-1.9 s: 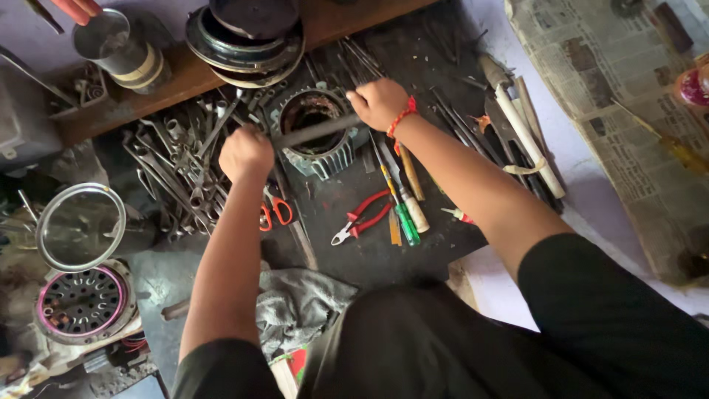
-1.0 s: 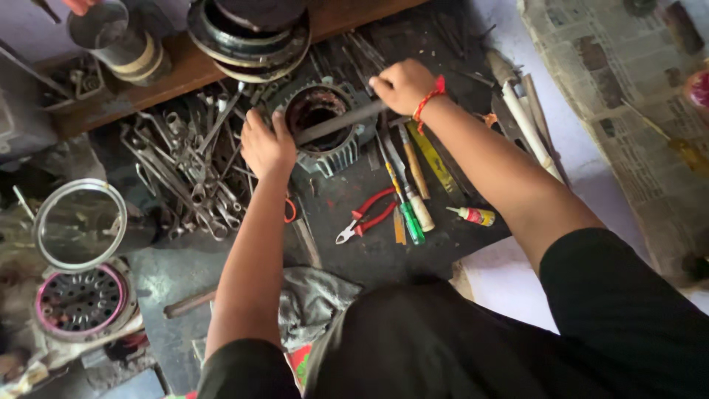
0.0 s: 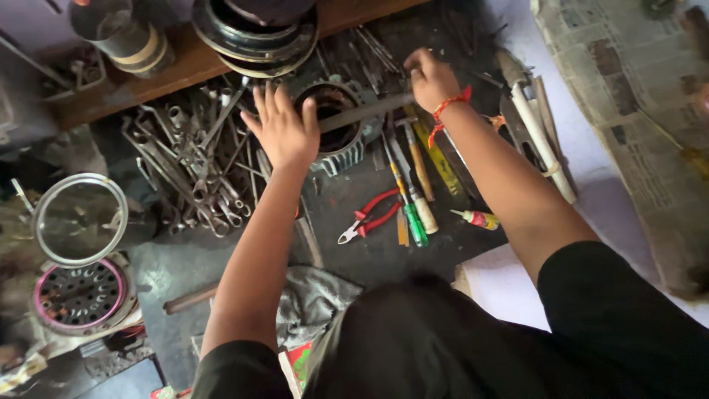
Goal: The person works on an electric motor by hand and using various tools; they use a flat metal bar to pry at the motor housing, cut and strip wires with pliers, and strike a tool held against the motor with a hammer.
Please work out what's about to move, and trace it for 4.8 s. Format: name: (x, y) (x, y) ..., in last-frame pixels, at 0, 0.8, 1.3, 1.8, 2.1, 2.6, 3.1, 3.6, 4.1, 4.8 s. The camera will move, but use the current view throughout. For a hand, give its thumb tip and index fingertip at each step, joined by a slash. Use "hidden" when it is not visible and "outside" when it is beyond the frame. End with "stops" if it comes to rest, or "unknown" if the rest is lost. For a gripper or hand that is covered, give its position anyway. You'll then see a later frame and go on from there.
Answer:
long flat metal file: (361, 113) (372, 114) (360, 114) (349, 113) (346, 112) (343, 143) (340, 126) (345, 139) (339, 109) (347, 151)
left hand: (309, 101)/(281, 84) (319, 100)/(303, 72) (305, 87)/(280, 58) (287, 86)/(264, 68) (283, 103)/(270, 109) (284, 139)/(282, 156) (277, 122)/(276, 143) (286, 133)/(281, 152) (278, 101)/(272, 122) (287, 141)/(284, 158)
right hand: (413, 69)/(410, 63) (416, 79)/(417, 96) (402, 84)/(402, 89) (394, 75)/(394, 88) (388, 63)/(399, 91) (382, 95)/(391, 107) (381, 84)/(388, 95) (386, 96)/(394, 106) (380, 71)/(387, 85) (384, 104)/(390, 113)

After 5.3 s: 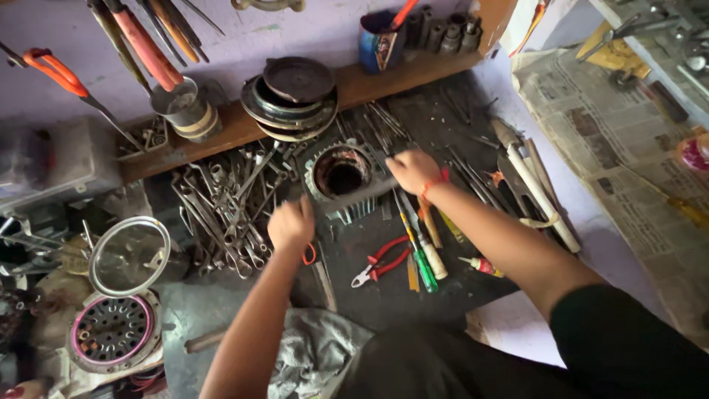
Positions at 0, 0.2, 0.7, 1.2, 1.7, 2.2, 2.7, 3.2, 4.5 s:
long flat metal file: (356, 196) (360, 202) (347, 183) (346, 173) (344, 180) (347, 172) (342, 177) (341, 158) (339, 160)
left hand: (306, 196)/(303, 214) (313, 201)/(309, 219) (301, 173)/(297, 190) (299, 166)/(292, 178) (299, 175)/(296, 185) (300, 164)/(295, 177) (297, 172)/(292, 187) (295, 150)/(291, 160) (293, 154)/(290, 165)
right hand: (387, 158)/(396, 167) (389, 161)/(400, 172) (371, 146)/(385, 158) (374, 141)/(382, 150) (373, 146)/(382, 154) (376, 141)/(385, 152) (370, 137)/(385, 153) (370, 124)/(381, 134) (369, 129)/(376, 137)

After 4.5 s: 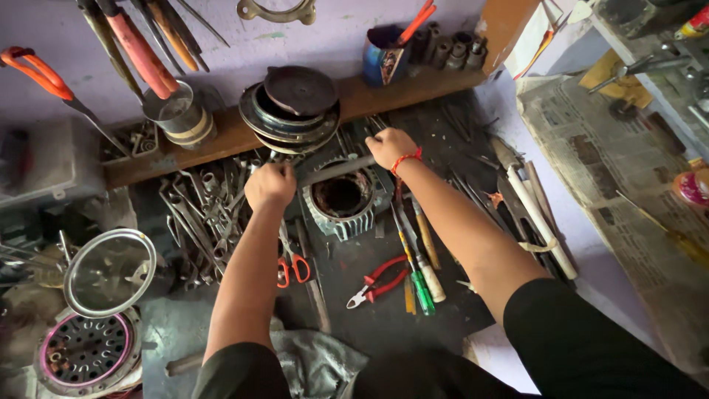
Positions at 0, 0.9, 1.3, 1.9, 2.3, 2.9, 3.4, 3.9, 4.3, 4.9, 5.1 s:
long flat metal file: (336, 171) (332, 160) (334, 162) (339, 183) (354, 208) (345, 201) (348, 208) (369, 202) (344, 212) (336, 215) (333, 213)
left hand: (288, 163)/(284, 174) (285, 155)/(283, 167) (287, 165)/(286, 183) (288, 181)/(284, 197) (302, 203)/(298, 218) (293, 190)/(286, 207) (297, 204)/(292, 216) (328, 191)/(292, 173) (296, 202)/(259, 181) (293, 204)/(263, 177) (286, 204)/(255, 176)
right hand: (368, 139)/(375, 147) (369, 131)/(377, 142) (366, 128)/(376, 137) (377, 154)/(382, 164) (389, 176)/(396, 186) (386, 172)/(392, 183) (387, 181)/(392, 189) (410, 170)/(414, 177) (386, 178)/(383, 160) (371, 182)/(379, 152) (365, 180)/(373, 152)

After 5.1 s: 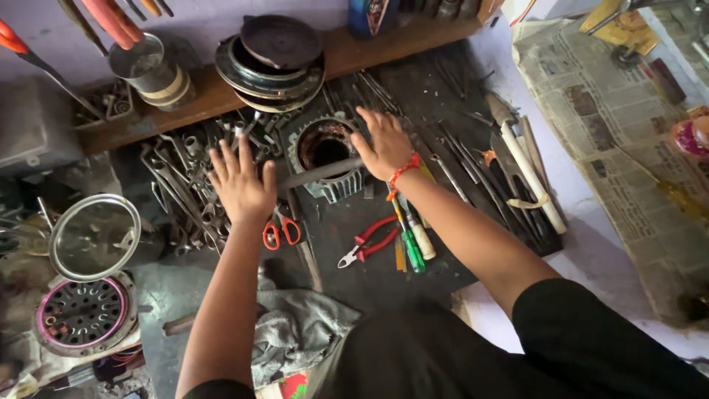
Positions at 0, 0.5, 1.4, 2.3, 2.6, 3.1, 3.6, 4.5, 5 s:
long flat metal file: (321, 172) (344, 156) (345, 150) (346, 143) (332, 145) (345, 132) (325, 131) (324, 130) (350, 137)
left hand: (272, 163)/(239, 133) (301, 148)/(271, 120) (298, 143)/(271, 119) (291, 127)/(276, 121) (269, 132)/(256, 133) (285, 121)/(275, 123) (264, 130)/(263, 140) (263, 133)/(259, 140) (300, 130)/(279, 133)
right hand: (354, 137)/(363, 107) (377, 118)/(384, 105) (380, 117)/(385, 96) (390, 102)/(391, 91) (369, 104)/(366, 95) (392, 95)/(384, 97) (370, 97)/(366, 102) (365, 94)/(364, 97) (400, 106)/(395, 110)

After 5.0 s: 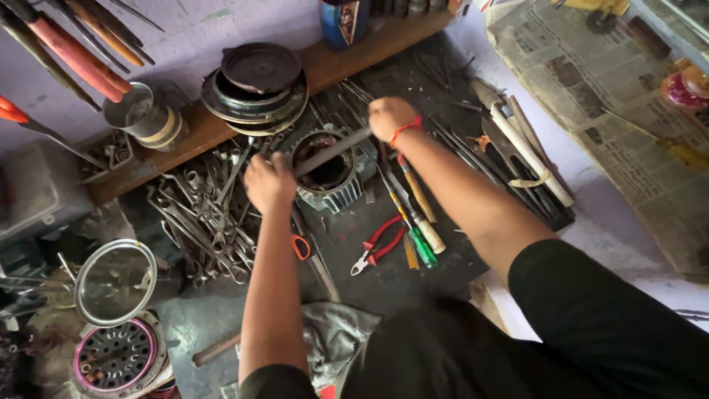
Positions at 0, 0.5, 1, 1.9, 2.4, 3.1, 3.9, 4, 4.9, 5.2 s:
long flat metal file: (332, 151) (326, 166) (336, 176) (315, 154) (326, 174) (311, 154) (312, 139) (320, 151) (315, 153) (323, 175)
left hand: (281, 153)/(263, 159) (267, 172)/(267, 186) (281, 180)/(284, 193) (258, 157)/(261, 173) (270, 179)/(272, 194) (257, 157)/(257, 170) (261, 140)/(260, 151) (269, 152)/(267, 164) (260, 154)/(260, 169) (271, 183)/(274, 200)
right hand: (376, 113)/(372, 117) (366, 125)/(364, 125) (381, 135)/(378, 141) (357, 119)/(357, 124) (368, 135)/(367, 141) (354, 117)/(354, 122) (357, 105)/(361, 109) (363, 120)/(364, 123) (358, 120)/(358, 125) (364, 133)/(363, 139)

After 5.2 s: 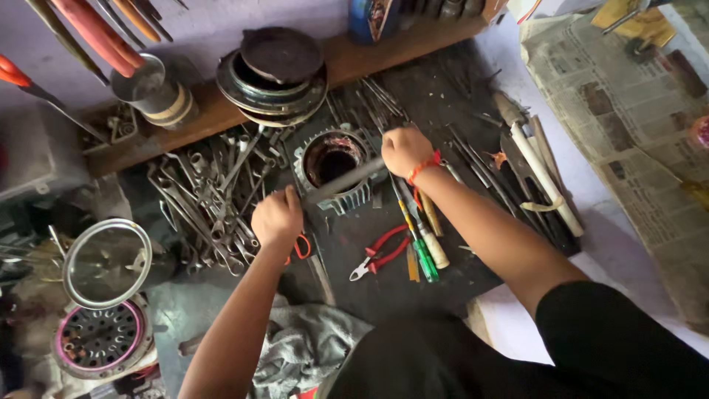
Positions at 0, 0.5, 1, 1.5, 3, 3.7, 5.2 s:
long flat metal file: (342, 182) (337, 161) (350, 185) (336, 149) (353, 201) (349, 177) (331, 149)
left hand: (290, 186)/(290, 202) (286, 158)/(278, 177) (305, 214)/(301, 205) (294, 177)/(288, 170) (313, 233)/(308, 225) (303, 204)/(297, 203) (280, 181)/(278, 175)
right hand: (388, 144)/(387, 148) (383, 130)/(382, 134) (397, 177)/(391, 165) (386, 133)/(387, 131) (404, 179)/(400, 178) (401, 162)/(400, 161) (389, 134)/(389, 134)

